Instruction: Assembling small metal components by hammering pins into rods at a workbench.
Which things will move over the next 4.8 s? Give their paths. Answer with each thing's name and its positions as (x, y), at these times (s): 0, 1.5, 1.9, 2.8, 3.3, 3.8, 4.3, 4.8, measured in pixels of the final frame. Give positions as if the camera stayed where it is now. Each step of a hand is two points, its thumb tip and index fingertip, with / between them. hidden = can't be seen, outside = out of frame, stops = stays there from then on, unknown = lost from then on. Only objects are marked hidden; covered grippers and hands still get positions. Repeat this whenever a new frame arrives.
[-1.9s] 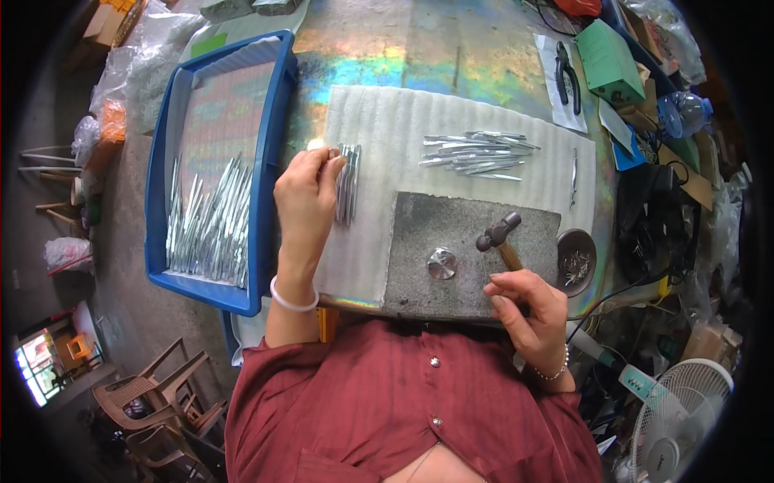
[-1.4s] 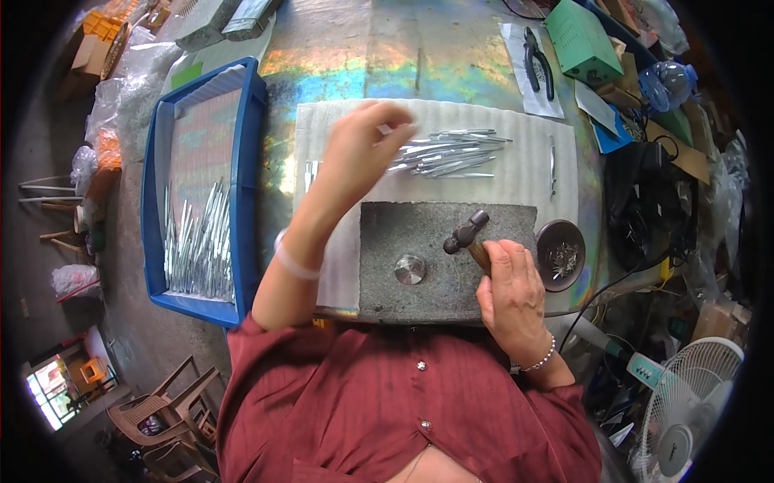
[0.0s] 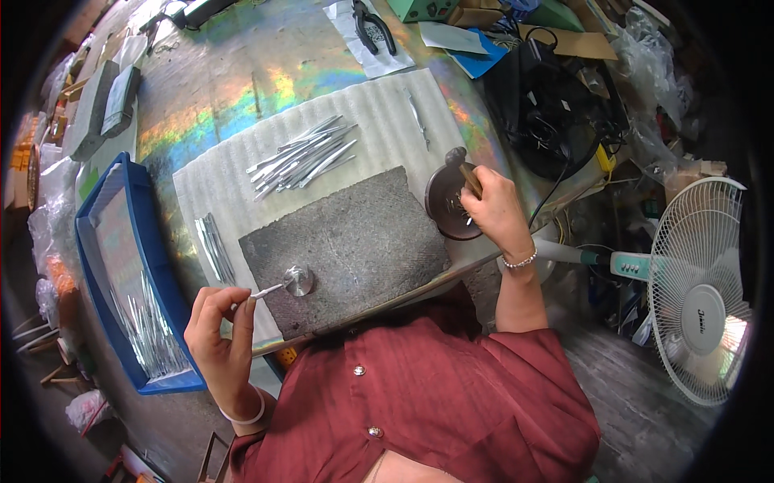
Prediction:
ball-peen hammer with wooden handle: (468, 178) (347, 272) (336, 268) (353, 256) (346, 260) (286, 320) (346, 333) (337, 330)
slim silver metal rod: (262, 293) (282, 290) (263, 301) (263, 299) (305, 315) (312, 304) (320, 293) (318, 292)
left hand: (248, 302)/(242, 295) (281, 291)/(295, 283) (265, 301)/(275, 294) (292, 292)/(293, 286) (302, 299)/(300, 287) (313, 305)/(309, 289) (306, 296)/(305, 287) (307, 296)/(307, 287)
right hand: (470, 189)/(478, 187) (318, 300)/(323, 287) (327, 297)/(320, 266) (343, 283)/(340, 261) (337, 288)/(335, 264) (312, 338)/(282, 315) (384, 345)/(331, 317) (391, 339)/(328, 316)

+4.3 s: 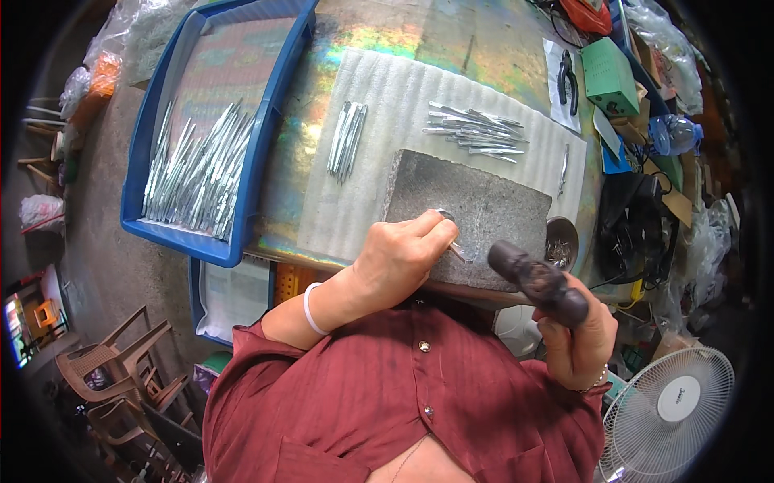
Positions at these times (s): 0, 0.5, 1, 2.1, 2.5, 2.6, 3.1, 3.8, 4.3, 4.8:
ball-peen hammer with wooden handle: (542, 290) (510, 286) (623, 380) (499, 227) stops
slim silver metal rod: (453, 248) (452, 245) (458, 246) (392, 194) (405, 224) (424, 227) (476, 248) (483, 246) (461, 274) (472, 276)
slim silver metal rod: (567, 170) (567, 170) (567, 170) (567, 170) (578, 183) (564, 228) (509, 248) (493, 246) (466, 275) (476, 276)
left hand: (433, 241)/(448, 234) (435, 242)/(448, 235) (437, 240)/(448, 235) (413, 206)/(415, 185) (411, 222)/(416, 205) (429, 235)/(442, 222) (468, 262)/(476, 245) (472, 268)/(470, 261) (482, 252)/(471, 252) (501, 254)/(482, 259)
right hand: (531, 317)/(541, 272) (519, 317)/(527, 270) (560, 367)/(584, 331) (568, 168)/(576, 157) (580, 180)/(578, 176) (573, 211)/(563, 209) (497, 253)/(501, 238) (479, 256)/(486, 249) (490, 216)/(494, 233) (504, 219)/(504, 238)

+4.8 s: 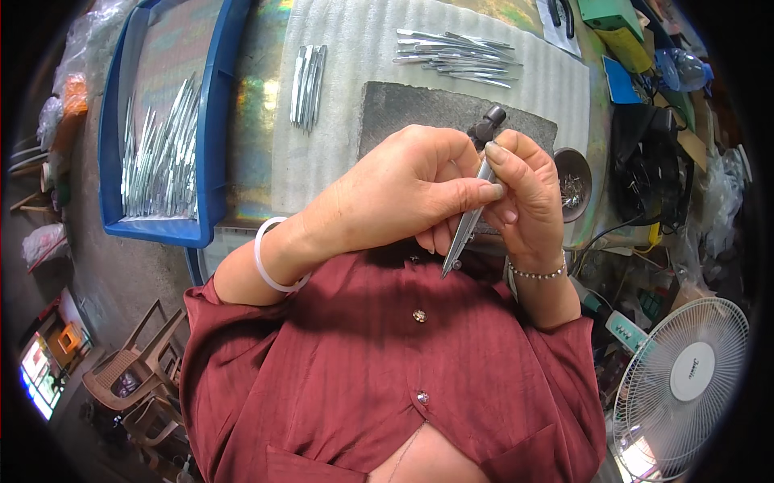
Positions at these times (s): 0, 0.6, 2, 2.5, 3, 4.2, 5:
ball-peen hammer with wooden handle: (486, 130) (486, 130) (486, 130) (486, 130) (486, 130) (486, 130) (507, 174)
slim silver metal rod: (464, 220) (483, 180) (442, 227) (441, 229) (434, 228) (300, 107) hidden
slim silver metal rod: (472, 220) (534, 166) (559, 90) stops
left hand: (498, 189)/(475, 198) (494, 166)/(482, 169) (440, 254)/(433, 245) (442, 250)/(442, 242) (435, 253)/(445, 235) (310, 92)/(305, 90) (448, 36)/(438, 28)
right hand: (498, 146)/(502, 170) (579, 107)/(566, 121) (446, 198)/(446, 207) (440, 193)/(439, 205) (430, 193)/(420, 201) (691, 435)/(649, 464) (510, 213)/(517, 174)

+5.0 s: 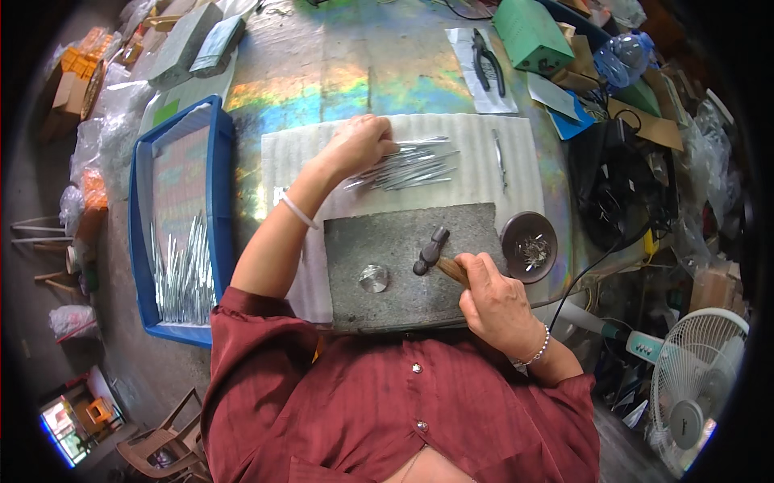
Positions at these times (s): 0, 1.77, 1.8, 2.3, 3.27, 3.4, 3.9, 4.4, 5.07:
ball-peen hammer with wooden handle: (451, 267) (462, 260) (449, 266) (415, 269) (374, 266) (381, 263) (415, 258) (415, 258) (377, 325)
slim silver metal rod: hidden (345, 272) (346, 272) (344, 280) (310, 276) (318, 276) (334, 283) (333, 283) (370, 291)
left hand: (393, 145)/(385, 139) (349, 285)/(359, 283) (357, 284)/(367, 282) (357, 294)/(369, 290) (342, 286)/(342, 278) (354, 283)/(354, 276) (367, 284)/(368, 278) (366, 282)/(366, 277) (377, 300)/(383, 285)
right hand: (469, 294)/(466, 261) (451, 290)/(447, 280) (441, 298)/(435, 287) (394, 314)/(397, 302) (386, 289)/(382, 257) (390, 286)/(390, 254) (415, 282)/(416, 253) (414, 282)/(416, 254) (380, 334)/(369, 312)

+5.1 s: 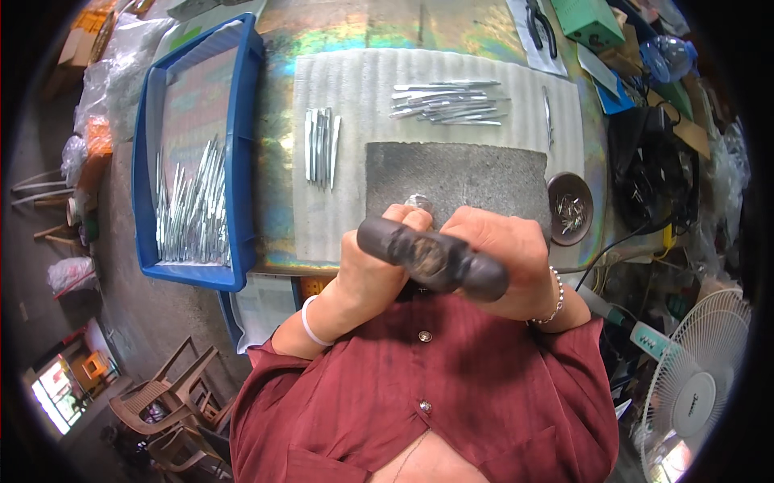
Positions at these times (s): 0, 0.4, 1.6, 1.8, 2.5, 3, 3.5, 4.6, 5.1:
ball-peen hammer with wooden handle: (438, 262) (465, 254) (488, 284) (553, 257) (468, 178) stops
slim silver metal rod: (548, 117) (548, 117) (548, 117) (548, 117) (548, 117) (555, 122) (481, 258) (465, 230) (447, 259)
slim silver metal rod: (410, 229) (434, 236) (438, 233) (366, 206) (350, 182) (366, 212) (460, 226) (455, 231) (441, 257)
left hand: (414, 241)/(424, 225) (413, 232)/(424, 222) (415, 231)/(427, 223) (409, 222)/(411, 218) (384, 204)/(380, 172) (378, 215)/(388, 205) (443, 239)/(454, 209) (444, 255)/(441, 244) (446, 241)/(439, 240)
right hand: (436, 276)/(430, 245) (499, 296)/(495, 244) (532, 328)/(522, 298) (555, 283)/(562, 232) (553, 162)/(555, 139) (558, 114)/(561, 99) (477, 252)/(472, 244) (445, 243)/(457, 229) (456, 196)/(463, 212)

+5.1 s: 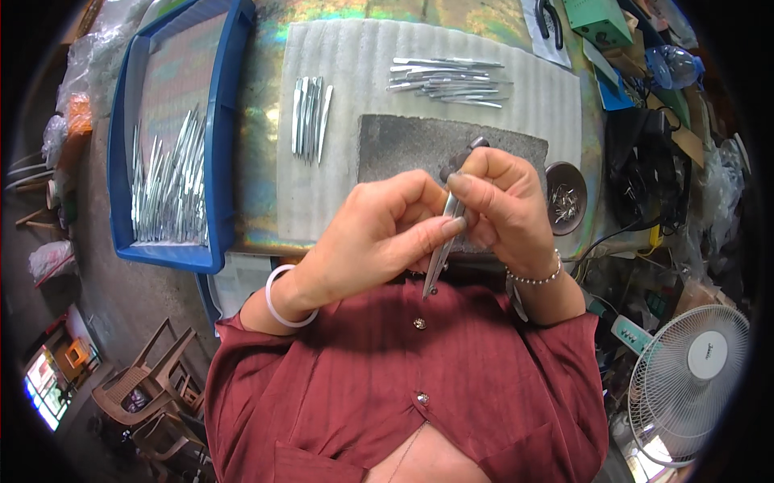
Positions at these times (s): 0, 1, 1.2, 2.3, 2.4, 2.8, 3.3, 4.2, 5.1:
slim silver metal rod: (446, 244) (463, 226) (470, 228) (484, 272) (484, 270) (480, 267) (485, 262) (478, 231) (457, 274)
slim silver metal rod: (439, 242) (458, 225) (464, 226) (478, 267) (477, 266) (473, 263) (479, 259) (471, 229) (447, 271)
left hand: (445, 224)/(437, 223) (494, 196)/(464, 204) (504, 204)/(472, 205) (510, 238)/(492, 250) (510, 233)/(491, 248) (508, 232)/(490, 244) (516, 235)/(494, 243) (501, 207)/(486, 212) (461, 245)/(453, 242)
right hand: (460, 176)/(465, 195) (488, 155)/(493, 182) (505, 159)/(505, 185) (527, 208)/(515, 219) (524, 207)/(513, 218) (522, 206)/(510, 217) (530, 208)/(517, 216) (507, 169)/(507, 192) (478, 204)/(475, 223)

